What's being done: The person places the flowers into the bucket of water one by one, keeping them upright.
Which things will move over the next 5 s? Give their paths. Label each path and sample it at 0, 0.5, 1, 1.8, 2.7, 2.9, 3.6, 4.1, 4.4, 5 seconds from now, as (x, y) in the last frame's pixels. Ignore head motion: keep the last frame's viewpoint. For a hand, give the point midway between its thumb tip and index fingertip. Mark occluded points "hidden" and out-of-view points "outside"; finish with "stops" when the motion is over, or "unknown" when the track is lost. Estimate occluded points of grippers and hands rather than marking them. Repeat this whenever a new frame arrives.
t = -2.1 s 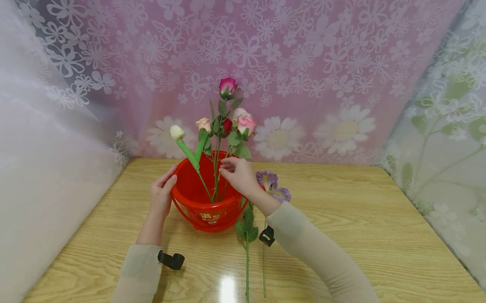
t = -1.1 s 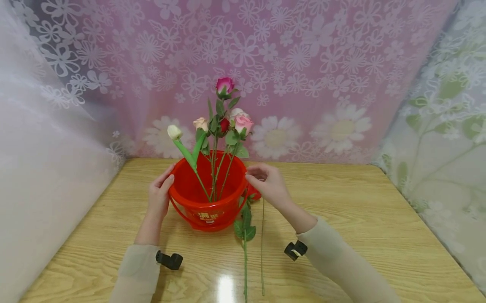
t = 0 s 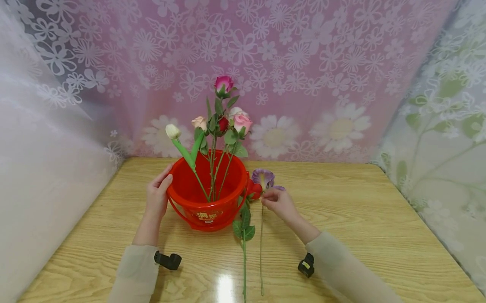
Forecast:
purple iris with long stem: (264, 185) (264, 185) (264, 185) (266, 184) (277, 168) (278, 162) (291, 131) (317, 104) (320, 108) (301, 111)
right hand: (267, 199) (269, 205) (267, 208) (270, 206) (280, 193) (280, 188) (286, 163) (298, 135) (295, 134) (276, 140)

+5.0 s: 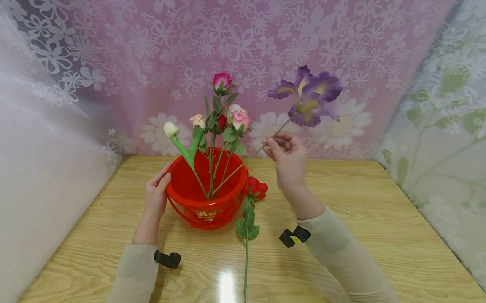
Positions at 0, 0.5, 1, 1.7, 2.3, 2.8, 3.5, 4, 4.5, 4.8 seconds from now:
purple iris with long stem: (300, 109) (266, 121) (257, 137) stops
right hand: (276, 138) (254, 155) (250, 159) (255, 160) (256, 180) (256, 204) (254, 233) (253, 246) stops

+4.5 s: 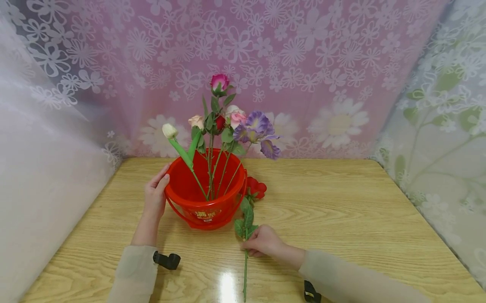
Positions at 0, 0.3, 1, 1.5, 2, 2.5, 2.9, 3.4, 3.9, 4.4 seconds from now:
large red rose with leafy stem: (248, 221) (247, 220) (251, 221) (262, 211) (282, 187) (303, 158) (292, 127) (248, 121) (224, 143) (216, 148)
right hand: (249, 247) (250, 247) (253, 245) (260, 235) (274, 205) (289, 176) (274, 148) (238, 147) (223, 168) (221, 174)

